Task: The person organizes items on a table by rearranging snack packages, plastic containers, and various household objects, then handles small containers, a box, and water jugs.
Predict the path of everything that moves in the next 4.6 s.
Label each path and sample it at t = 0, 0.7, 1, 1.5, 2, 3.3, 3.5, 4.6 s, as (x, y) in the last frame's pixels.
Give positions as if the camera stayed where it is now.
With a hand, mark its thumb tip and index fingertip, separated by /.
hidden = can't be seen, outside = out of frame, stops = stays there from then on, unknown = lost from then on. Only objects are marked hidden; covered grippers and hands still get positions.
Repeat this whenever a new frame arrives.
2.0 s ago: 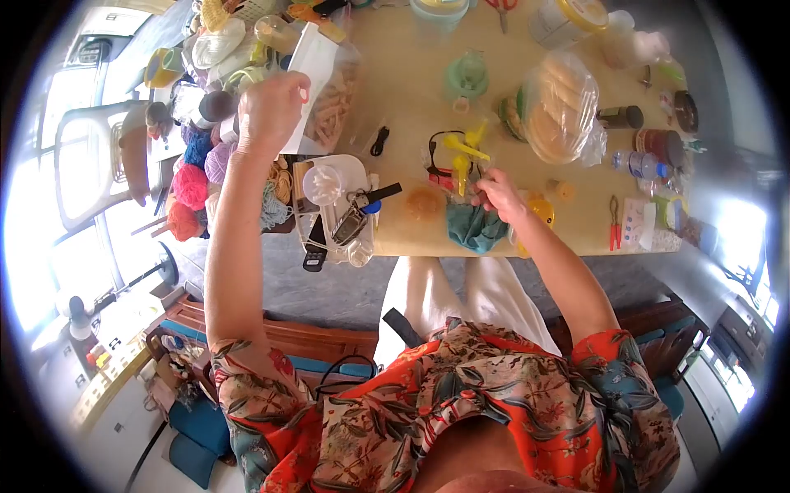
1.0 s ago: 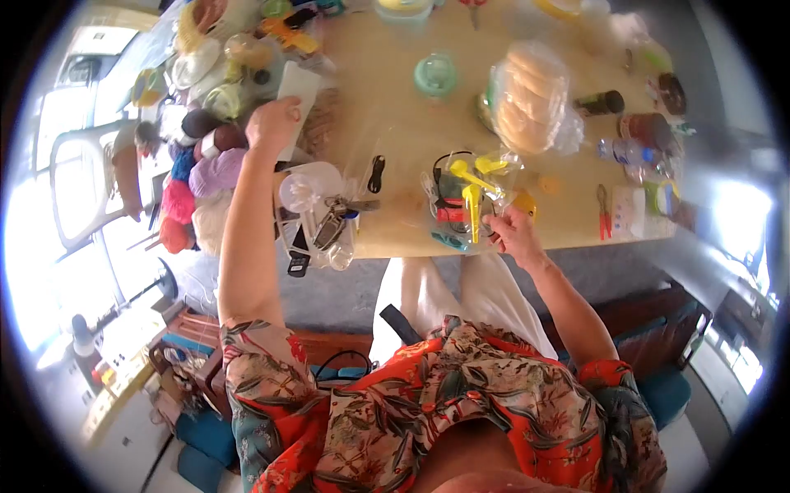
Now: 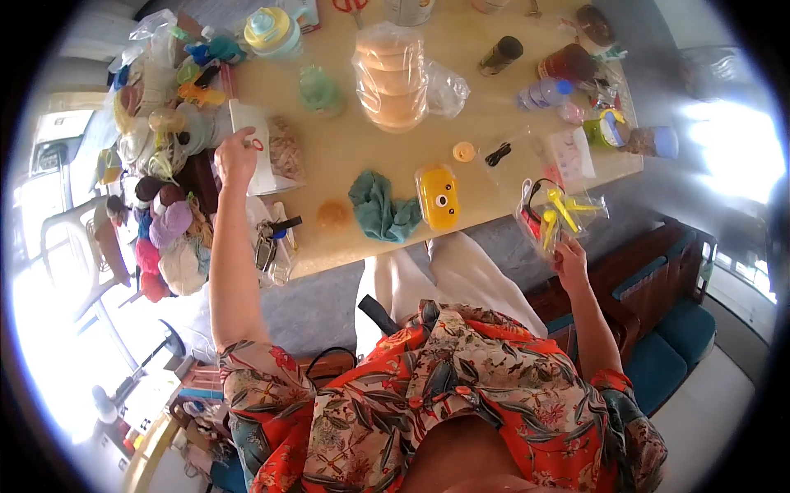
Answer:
white and clear snack pouch: (268, 149) (300, 195) (347, 241) (405, 203) (422, 207) (524, 266) (551, 199) (519, 131)
clear plastic tray with cables and tools: (533, 191) (523, 156) stops
bunch of yellow and red tools with cord: (555, 212) (533, 179) stops
left hand: (251, 143)/(253, 128) (276, 213)/(281, 187) (321, 287)/(317, 252) (324, 239)/(313, 211) (338, 234)/(332, 210) (506, 283)/(526, 276) (449, 259)/(466, 249) (304, 298)/(304, 291)
right hand: (558, 242)/(556, 237) (521, 208)/(517, 210) (496, 223)/(477, 208) (494, 235)/(469, 187) (511, 226)/(488, 193) (537, 267)/(533, 249) (581, 214)/(576, 200) (543, 161)/(546, 154)

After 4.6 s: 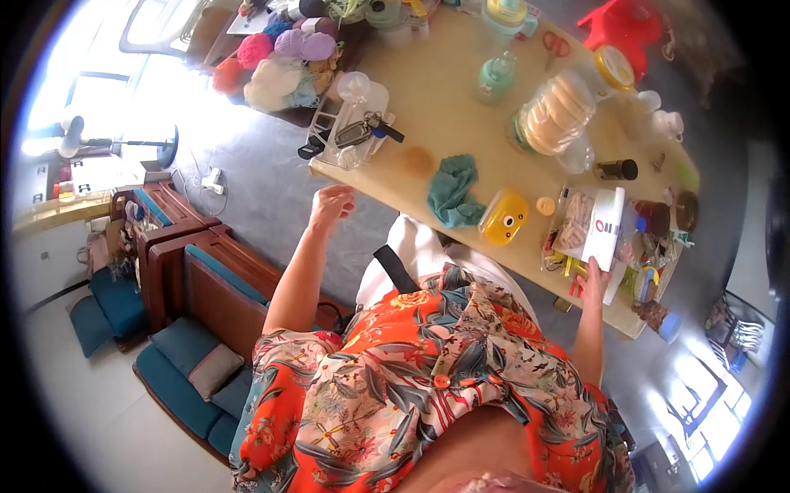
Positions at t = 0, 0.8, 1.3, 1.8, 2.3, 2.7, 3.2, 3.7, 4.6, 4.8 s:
white and clear snack pouch: (590, 226) (586, 223) (582, 221) (578, 174) (578, 174) (578, 174) (578, 174) (578, 174) (578, 174) (588, 198)
pale gray lidded jug with handle: (390, 17) (390, 17) (390, 17) (390, 17) (390, 17) (396, 22) (422, 36) (448, 19) (452, 11) (452, 11)
left hand: (350, 194)/(352, 190) (326, 153)/(338, 164) (326, 152)/(336, 161) (320, 162)/(330, 169) (315, 176)/(324, 182) (319, 178)/(327, 185) (321, 178)/(328, 188) (319, 180)/(324, 191) (342, 199)/(344, 207) (384, 214)/(382, 221)
right hand: (592, 257)/(594, 256) (592, 252)/(598, 249) (589, 270)/(598, 267) (432, 47)/(434, 42) (418, 28)/(428, 23) (420, 35)/(424, 30) (445, 52)/(448, 49) (461, 45)/(466, 45) (456, 139)/(464, 126) (589, 224)/(607, 212)

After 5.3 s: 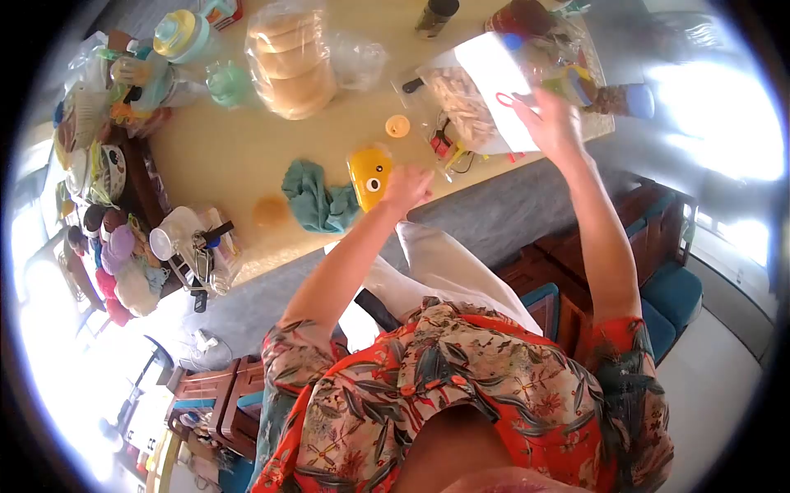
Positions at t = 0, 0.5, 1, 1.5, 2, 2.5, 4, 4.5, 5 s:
white and clear snack pouch: (481, 96) (563, 219) (526, 218) (493, 204) (488, 215) (485, 219) (473, 147) (476, 126) (476, 126)
clear plastic tray with cables and tools: (438, 123) (455, 120) (393, 222) (176, 185) (151, 156) (163, 146) (170, 148) (170, 150) (170, 156)
bunch of yellow and red tools with cord: (452, 145) (483, 138) (415, 264) (190, 172) (146, 127) (159, 117) (171, 119) (164, 127) (166, 135)
left hand: (431, 173)/(429, 180) (450, 154)/(443, 158) (363, 269)/(364, 264) (207, 219)/(211, 217) (178, 147)/(182, 149) (186, 134)/(190, 134) (196, 145)/(198, 145) (189, 149)/(193, 143) (200, 153)/(206, 154)
right hand: (516, 103)/(524, 102) (587, 229)/(593, 232) (551, 220)/(561, 220) (523, 207)/(534, 204) (518, 217)/(532, 215) (515, 223)/(530, 224) (493, 155)/(498, 154) (369, 166)/(369, 148) (192, 142)/(207, 140)

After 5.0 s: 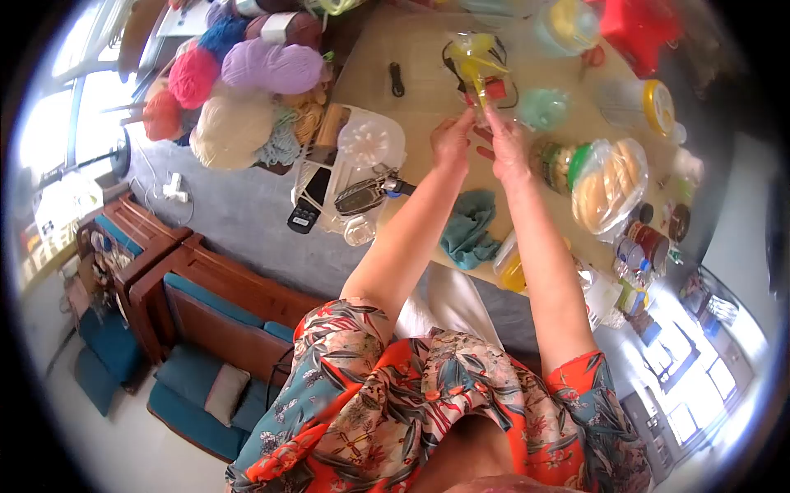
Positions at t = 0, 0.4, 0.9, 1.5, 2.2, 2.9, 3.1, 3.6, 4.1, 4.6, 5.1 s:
clear plastic tray with cables and tools: (442, 74) (425, 77) (421, 82) (413, 79) (406, 90) (396, 97) (396, 97) (407, 90) (394, 101) (393, 74) (398, 78)
white desk organizer with remote and keys: (351, 170) (351, 170) (351, 170) (351, 170) (351, 170) (348, 186) (350, 189) (349, 193) (338, 218) (334, 210) (349, 190)
bunch of yellow and red tools with cord: (478, 67) (456, 72) (446, 75) (437, 72) (425, 87) (423, 94) (423, 94) (433, 80) (404, 76) (403, 49) (403, 52)
left hand: (468, 112)/(468, 119) (457, 228)/(464, 226) (322, 233)/(327, 232) (341, 231)/(349, 234) (323, 237)/(328, 233) (299, 205)/(303, 188) (299, 211)/(303, 191) (294, 217)/(298, 194) (286, 237)/(290, 213) (278, 227)/(286, 203) (290, 206)/(296, 186)
right hand: (489, 107)/(485, 114) (476, 115)/(471, 117) (472, 109)/(465, 111) (429, 109)/(425, 112) (417, 115)/(406, 116) (404, 138)/(392, 138) (413, 133)/(405, 136) (433, 128)/(426, 129) (437, 107)/(435, 113) (437, 75)/(439, 86) (420, 107)/(422, 102)

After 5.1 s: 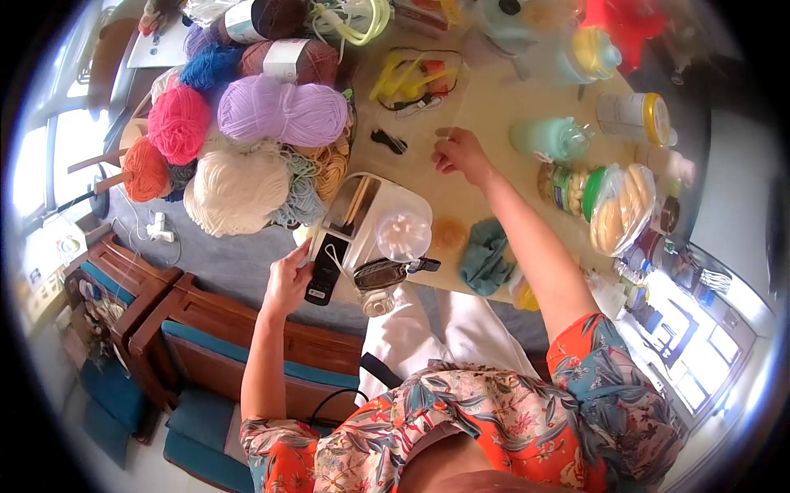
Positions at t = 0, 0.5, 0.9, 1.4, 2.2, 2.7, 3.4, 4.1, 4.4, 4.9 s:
bunch of yellow and red tools with cord: (412, 80) (407, 73) (407, 74) (406, 72) (406, 72) (406, 72) (429, 70) (416, 95) (433, 113) (441, 96)
left hand: (308, 263)/(311, 240) (311, 250)/(317, 227) (308, 246)/(315, 228) (310, 246)/(314, 231) (315, 247)/(314, 236) (302, 296)/(303, 284) (443, 79)/(426, 48) (448, 91)/(443, 75) (482, 103)/(478, 81) (586, 170)/(593, 120)
right hand: (438, 143)/(435, 134) (439, 135)/(435, 126) (437, 136)/(436, 132) (507, 69)/(510, 70) (454, 97)/(448, 101) (465, 140)/(470, 118) (463, 142)/(469, 118) (466, 141)/(471, 120) (468, 143)/(475, 120) (515, 258)/(517, 248)

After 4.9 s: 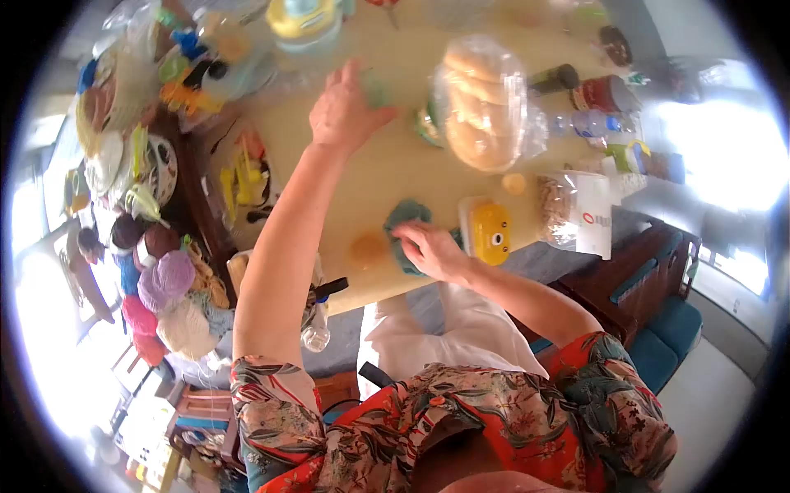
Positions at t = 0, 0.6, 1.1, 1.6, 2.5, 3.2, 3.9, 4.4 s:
mint green baby bottle: (373, 89) (381, 64) (401, 39) (406, 47) stops
clear bag of bread: (481, 104) (481, 104) (481, 104) (476, 106) (532, 94) stops
nut jar with green lid: (431, 121) hidden hidden hidden (481, 107) stops
left hand: (391, 111)/(354, 61) (408, 72)/(373, 37) (422, 49)/(392, 14) (412, 105)/(424, 101) (368, 148)/(339, 136) (332, 159)/(321, 159) (275, 130)/(256, 117) (330, 205)/(310, 191)
right hand: (407, 243)/(401, 233) (534, 210)/(530, 206) (547, 141)/(530, 146) (504, 97)/(481, 100) (553, 97)/(538, 92) (450, 175)/(440, 177) (300, 100)/(311, 82) (294, 102)/(306, 76)

